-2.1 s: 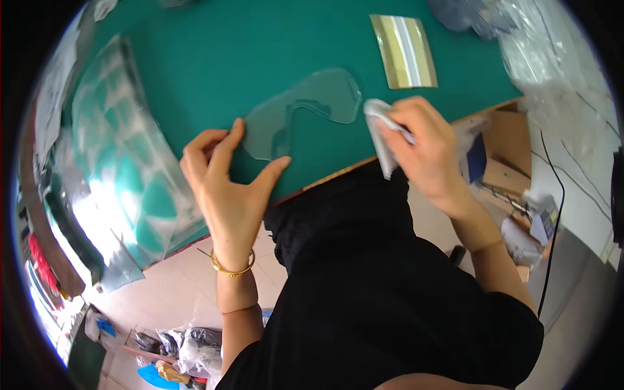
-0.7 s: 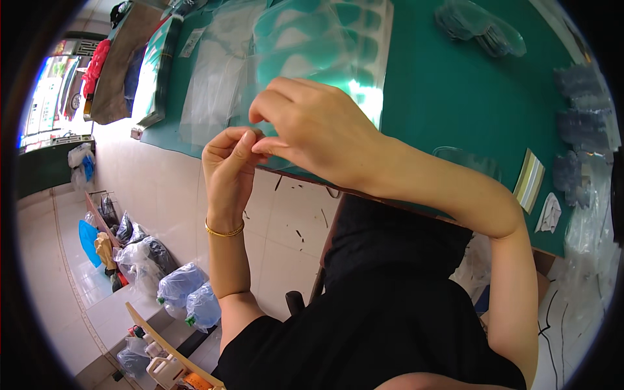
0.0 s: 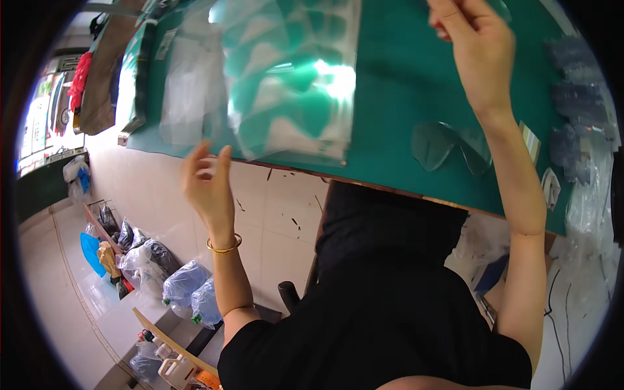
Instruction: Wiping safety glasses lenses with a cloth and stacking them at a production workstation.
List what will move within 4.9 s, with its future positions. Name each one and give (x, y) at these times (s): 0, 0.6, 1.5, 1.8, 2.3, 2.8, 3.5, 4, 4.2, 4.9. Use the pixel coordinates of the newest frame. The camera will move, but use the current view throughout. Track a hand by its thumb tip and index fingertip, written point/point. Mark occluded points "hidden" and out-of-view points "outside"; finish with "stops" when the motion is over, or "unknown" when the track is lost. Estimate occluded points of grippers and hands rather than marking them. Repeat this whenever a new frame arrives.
shiny gold striped scraper card: (529, 142) (529, 142) (529, 142) (529, 142) (529, 142) (529, 142) (529, 142) (522, 153) (495, 138) (494, 138)
lens-shaped protective film: (381, 158) (473, 222) (455, 147) (454, 146) (444, 150) (455, 145) (454, 144) (456, 141) (446, 138) (446, 139)
left hand: (231, 147)/(226, 145) (427, 212)/(416, 200) (409, 149)/(402, 118) (408, 150)/(401, 117) unknown
right hand: (425, 8)/(420, 6) (497, 248)/(504, 203) (492, 157)/(488, 168) stops

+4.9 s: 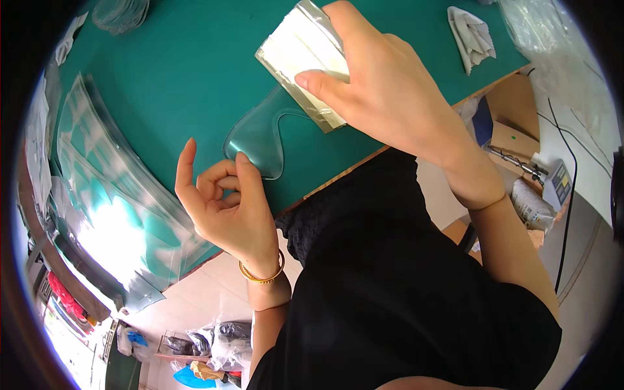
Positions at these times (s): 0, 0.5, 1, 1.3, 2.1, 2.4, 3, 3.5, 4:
white wiping cloth: (472, 38) (472, 38) (472, 38) (472, 38) (472, 38) (472, 38) (472, 38) (472, 38) (430, 58)
shiny gold striped scraper card: (308, 64) (293, 66) (241, 103) (253, 83) (265, 67) (371, 1) (379, 9) stops
clear goggle lens: (271, 114) (271, 114) (271, 114) (271, 114) (271, 114) (260, 99) hidden hidden hidden
clear goggle lens: hidden hidden hidden hidden hidden hidden outside (274, 154) (262, 135)
lens-shaped protective film: (268, 119) (260, 129) (251, 157) (254, 149) (247, 124) (261, 100) hidden hidden hidden
left hand: (242, 158)/(191, 145) (236, 168)/(181, 163) (237, 166)/(192, 156) (239, 164)/(193, 154) (183, 232)/(172, 219) (254, 143)/(224, 113) unknown
right hand: (314, 81)/(342, 52) (306, 85)/(324, 52) (264, 113)/(268, 81) (265, 96)/(278, 58) (266, 70)/(273, 26) outside unknown

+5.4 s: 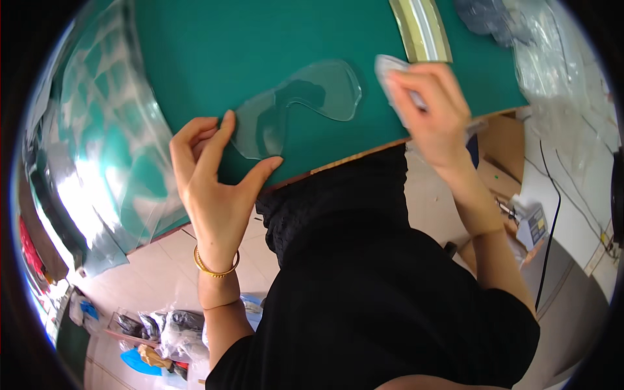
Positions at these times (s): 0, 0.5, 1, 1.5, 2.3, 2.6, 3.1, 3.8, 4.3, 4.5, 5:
white wiping cloth: (396, 83) (450, 75) (491, 74) stops
clear goggle lens: (294, 97) (249, 131) stops
lens-shaped protective film: hidden hidden (72, 95) (49, 108) (51, 145) (63, 197) (330, 164) (300, 104) stops
clear plastic backing sheet: (107, 146) (107, 146) (106, 159) (99, 157) (65, 184) (63, 277) hidden hidden hidden hidden hidden
left hand: (272, 162)/(235, 115) (93, 190)/(75, 190) (60, 141)/(68, 131) unknown
right hand: (394, 86)/(398, 78) (468, 7)/outside (117, 148)/(86, 139) unknown

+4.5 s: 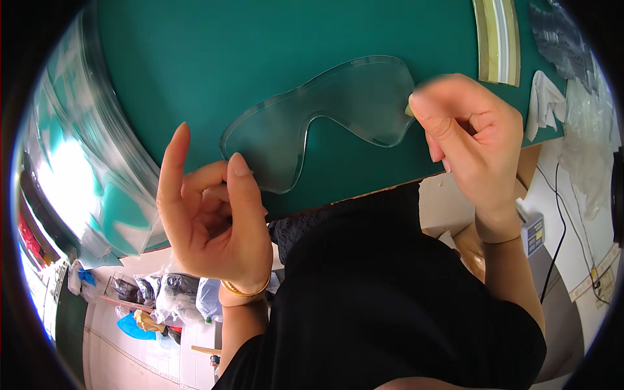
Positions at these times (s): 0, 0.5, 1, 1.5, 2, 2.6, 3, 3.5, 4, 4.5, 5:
shiny gold striped scraper card: (497, 38) (497, 38) (497, 38) (495, 46) (411, 77) (386, 67) (376, 62) (293, 57) (290, 69) (246, 99) (339, 60)
lens-shaped protective film: (318, 107) (318, 107) (317, 106) (318, 104) (304, 104) (299, 106) (292, 136) (271, 149) (262, 153) (270, 169) (270, 169)
left hand: (239, 161)/(177, 132) (239, 161)/(175, 130) (241, 159)/(176, 129) (234, 157)/(173, 130) (235, 148)/(176, 121) (235, 150)/(178, 118) (236, 163)/(147, 133) (239, 155)/(163, 130) (242, 165)/(174, 130) (238, 187)/(185, 155) (174, 212)/(154, 191)
right hand: (414, 100)/(416, 113) (413, 100)/(416, 114) (411, 98)/(415, 111) (492, 40)/(527, 33) (428, 98)/(474, 54) (403, 84)/(440, 44) (388, 81)/(428, 38) (313, 97)/(350, 59) (305, 89)/(342, 35) (268, 134)/(298, 101) (365, 60)/(410, 23)

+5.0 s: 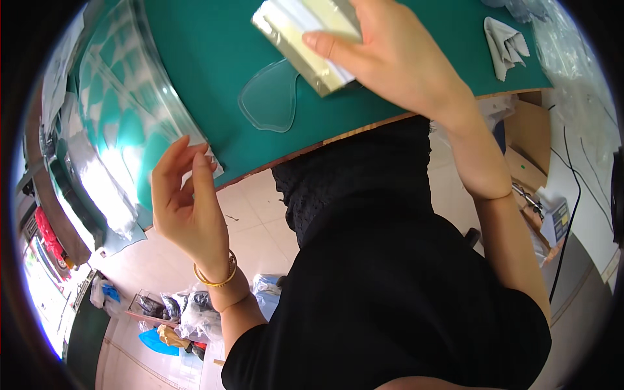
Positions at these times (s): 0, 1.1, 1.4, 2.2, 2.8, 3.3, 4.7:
white wiping cloth: (505, 46) (505, 46) (505, 46) (444, 45) (264, 88) (362, 53) (494, 41)
shiny gold striped scraper card: (308, 36) outside stops
clear goggle lens: hidden outside hidden (301, 58) (300, 72) (301, 58) (306, 69)
plastic sheet with green film cutouts: (132, 117) (132, 117) (132, 117) (132, 117) (132, 117) (132, 117) (159, 118)

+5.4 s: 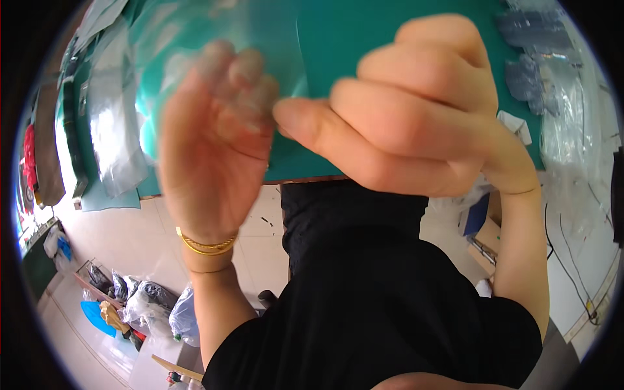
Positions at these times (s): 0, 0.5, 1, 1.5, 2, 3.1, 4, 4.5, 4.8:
lens-shaped protective film: (244, 68) (404, 138) (392, 146) (394, 139) (378, 127) (380, 129) (375, 115) stops
left hand: (168, 86)/(228, 47) (362, 170)/(309, 138) (322, 188)/(279, 176) (335, 152)/(324, 145) (324, 158)/(313, 132) (325, 162)/(305, 137) (317, 134)/(289, 106) stops
right hand: (325, 97)/(304, 94) (423, 184)/(432, 165) (428, 144)/(433, 103) (448, 131)/(447, 141) (437, 132)/(437, 143) (440, 130)/(440, 138) (428, 120)/(432, 136) stops

